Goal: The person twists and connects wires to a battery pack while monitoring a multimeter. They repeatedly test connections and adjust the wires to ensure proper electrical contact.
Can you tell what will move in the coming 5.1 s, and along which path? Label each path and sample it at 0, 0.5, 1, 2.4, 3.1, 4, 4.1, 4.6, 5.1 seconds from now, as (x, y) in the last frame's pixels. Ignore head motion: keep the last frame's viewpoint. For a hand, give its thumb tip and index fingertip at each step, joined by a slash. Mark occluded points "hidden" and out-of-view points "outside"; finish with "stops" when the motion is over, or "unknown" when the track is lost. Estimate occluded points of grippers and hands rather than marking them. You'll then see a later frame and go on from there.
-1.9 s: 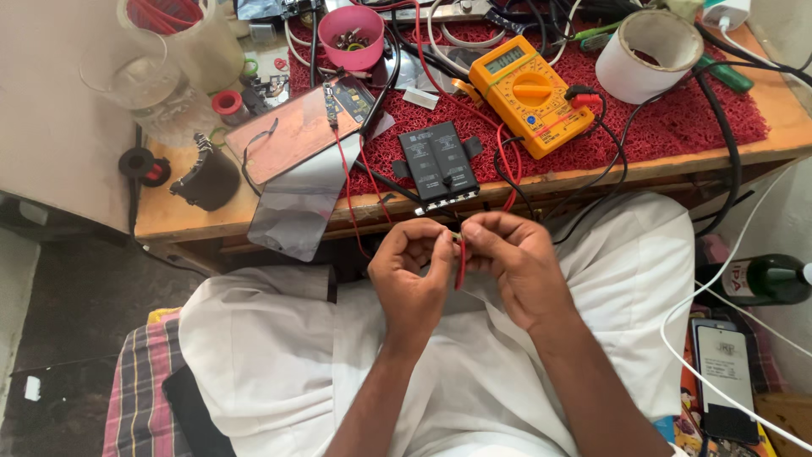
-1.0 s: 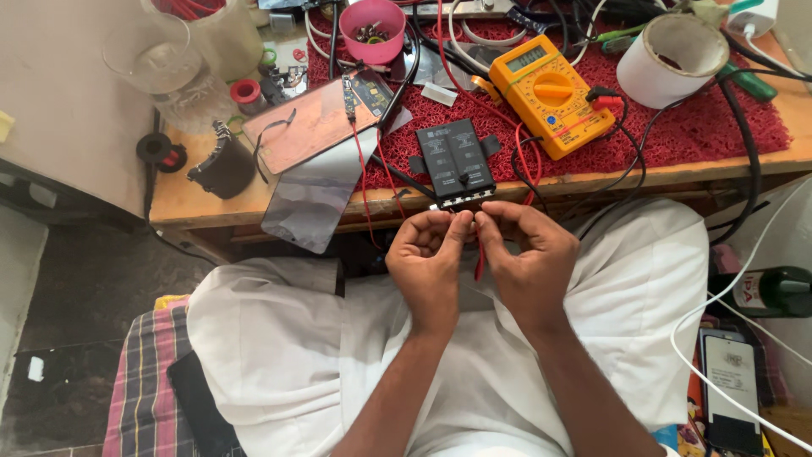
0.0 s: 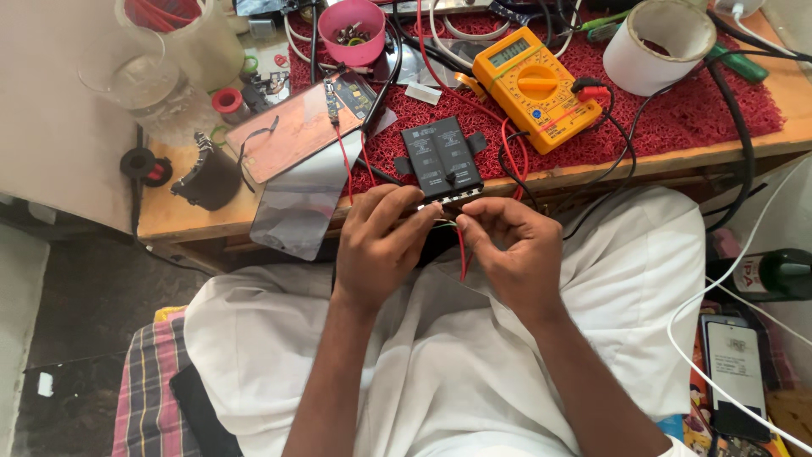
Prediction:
red cable with stripped green and white wires: (462, 248) (460, 235) (460, 232) (461, 195) stops
left hand: (431, 221)/(433, 204) (438, 212)/(438, 196) (420, 223)/(433, 193) (431, 204)/(433, 172) (427, 205)/(430, 171) (452, 208)/(446, 187) (456, 207)/(448, 190) (442, 186)/(444, 155) (455, 199)/(451, 179)
right hand: (463, 220)/(466, 211) (468, 203)/(470, 197) (470, 207)/(471, 194) (475, 176)/(481, 166) (477, 188)/(476, 167) (477, 195)/(472, 169) (474, 200)/(474, 168) stops

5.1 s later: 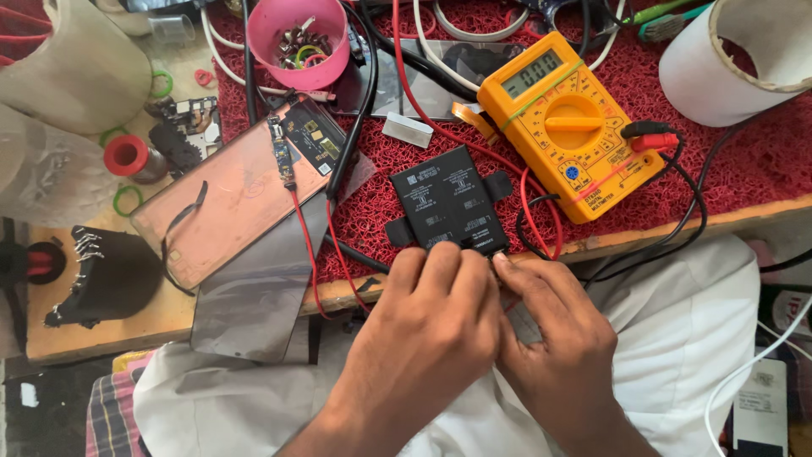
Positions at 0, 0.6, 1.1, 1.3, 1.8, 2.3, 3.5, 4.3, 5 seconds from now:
red cable with stripped green and white wires: (476, 305) (481, 304) (488, 291) (494, 296) (505, 302) (491, 304) (482, 312) (478, 306) (480, 302)
left hand: (473, 310)/(466, 279) (453, 302)/(452, 285) (468, 308)/(466, 283) (475, 303)/(477, 279) (498, 287)/(495, 279) (483, 311)/(478, 302) (461, 313)/(462, 293) (452, 317)/(457, 286) (448, 291)/(436, 270)

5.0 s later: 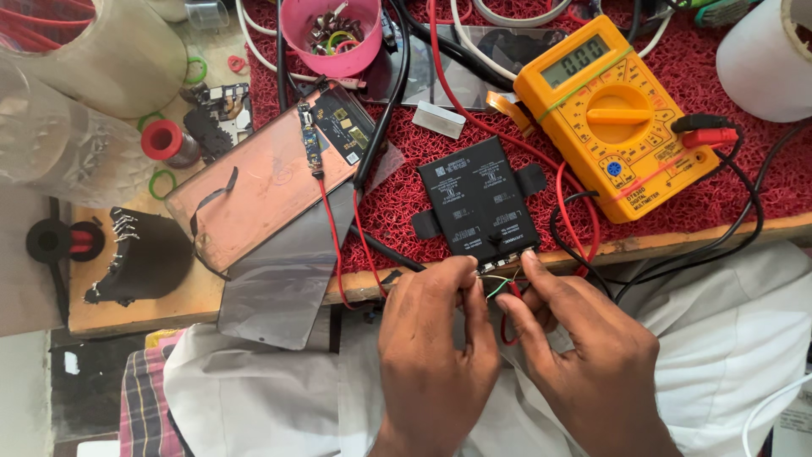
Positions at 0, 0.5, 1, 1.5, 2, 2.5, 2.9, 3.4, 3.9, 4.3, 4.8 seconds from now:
red cable with stripped green and white wires: (510, 300) (512, 295) (511, 301) (512, 298) (509, 300) (512, 298) (513, 308) (509, 312) (509, 319) (507, 314) (507, 312)
left hand: (476, 286)/(465, 265) (486, 307)/(489, 268) (486, 314)/(489, 278) (488, 319)/(486, 285) (488, 313)/(483, 286) (472, 322)/(483, 280) (487, 324)/(495, 299) (480, 329)/(489, 316) (459, 307)/(483, 301) (469, 305)/(482, 284) (470, 304)/(481, 280)
right hand: (507, 305)/(529, 250) (509, 303)/(529, 249) (511, 303)/(528, 255) (510, 304)/(530, 253) (508, 306)/(527, 255) (509, 306)/(526, 255) (541, 307)/(531, 259) (545, 309)/(531, 262) (545, 323)/(533, 270) (540, 324)/(530, 266) (540, 320)/(531, 262)

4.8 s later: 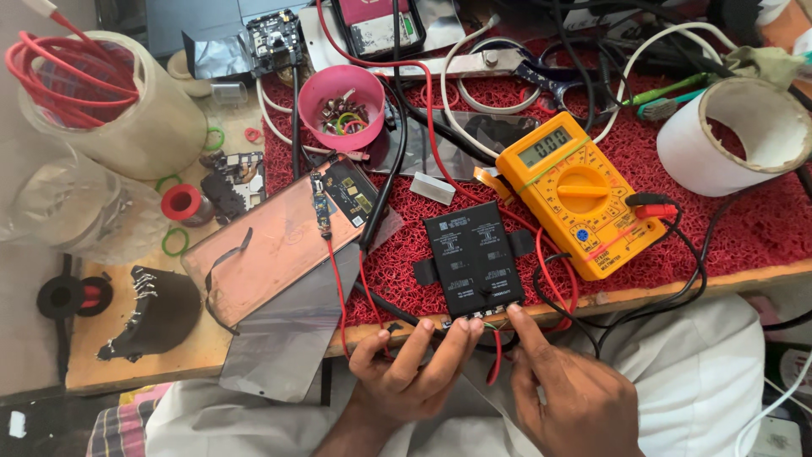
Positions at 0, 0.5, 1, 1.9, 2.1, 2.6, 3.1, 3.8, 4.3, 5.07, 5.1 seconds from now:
red cable with stripped green and white wires: (497, 348) (497, 343) (491, 360) (485, 368) (488, 365) (486, 369) (485, 395) (494, 387) (495, 408) (509, 402) (509, 401)
left hand: (464, 340)/(474, 318) (474, 355)/(482, 332) (485, 347)/(491, 319) (489, 348)/(492, 325) (491, 349)/(494, 323) (484, 355)/(492, 327) (478, 358)/(485, 334) (435, 370)/(440, 358) (457, 423)/(458, 409) (471, 402)/(458, 390) (471, 401)/(458, 390)
right hand: (526, 355)/(517, 302) (520, 350)/(518, 300) (504, 358)/(514, 305) (557, 383)/(580, 382) (524, 388)/(543, 391) (506, 355)/(492, 344) (499, 363)/(495, 354) (493, 416)/(493, 400) (497, 426)/(499, 407) (522, 392)/(517, 395) (522, 393)/(517, 395)

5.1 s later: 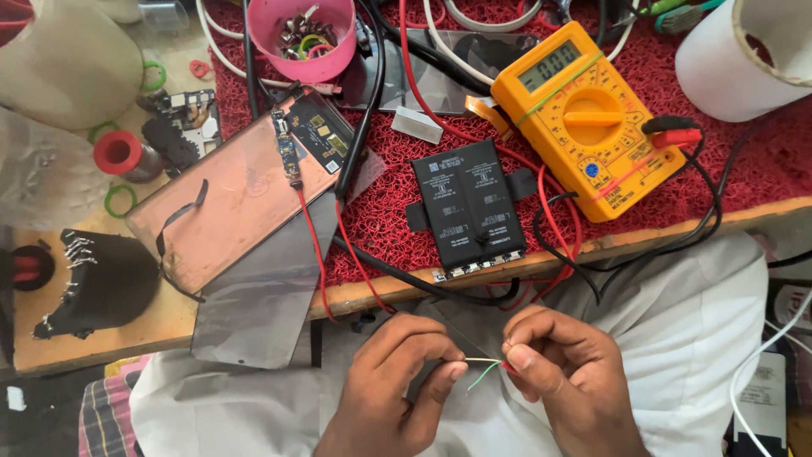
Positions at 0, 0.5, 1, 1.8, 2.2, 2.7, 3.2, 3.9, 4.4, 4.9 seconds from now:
red cable with stripped green and white wires: (505, 364) (521, 350) (507, 336) (511, 333) (512, 334) (515, 338) (521, 350) (490, 356) (474, 354) (527, 376)
thin red lead wire: hidden hidden hidden hidden hidden hidden hidden hidden (496, 284) (519, 298)
left hand: (464, 367)/(450, 356) (449, 345)/(436, 339) (467, 303)/(458, 272) (459, 303)/(458, 270) (460, 305)/(457, 270) (458, 311)/(450, 279) (494, 362)/(487, 346) (472, 344)/(468, 336) (390, 363)/(392, 359) (405, 378)/(411, 355)
right hand: (518, 354)/(513, 356) (532, 343)/(529, 337) (508, 294)/(511, 254) (513, 291)/(514, 251) (513, 292)/(514, 252) (519, 295)/(527, 256) (524, 317)/(531, 287) (507, 372)/(494, 349) (566, 345)/(558, 325) (527, 302)/(527, 289)

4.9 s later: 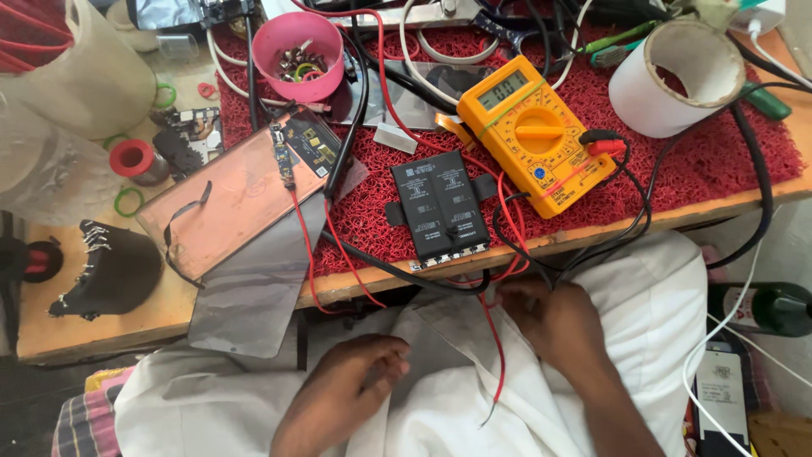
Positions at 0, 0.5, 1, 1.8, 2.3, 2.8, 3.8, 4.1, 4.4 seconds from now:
red cable with stripped green and white wires: (500, 362) (500, 362) (500, 362) (440, 416) (490, 412) (461, 383) (486, 351) (484, 351) (488, 344)
thin red lead wire: (497, 300) (530, 359) (388, 414) (375, 427) (419, 446) (425, 374) (453, 325) (450, 319) (456, 326)
left hand: (395, 373)/(401, 354) (522, 439)/(502, 409) (286, 415)/(277, 406) (265, 398)/(259, 388) (326, 394)/(322, 375) (406, 361)/(398, 345) (439, 308)/(433, 279) (437, 294)/(429, 266) (436, 296)/(425, 269)
right hand: (505, 304)/(505, 293) outside/(516, 424) (523, 341)/(527, 327) (450, 435)/(443, 417) outside/(502, 453) (473, 403)/(461, 390) (492, 368)/(490, 354) (493, 366)/(490, 353) (495, 360)/(490, 347)

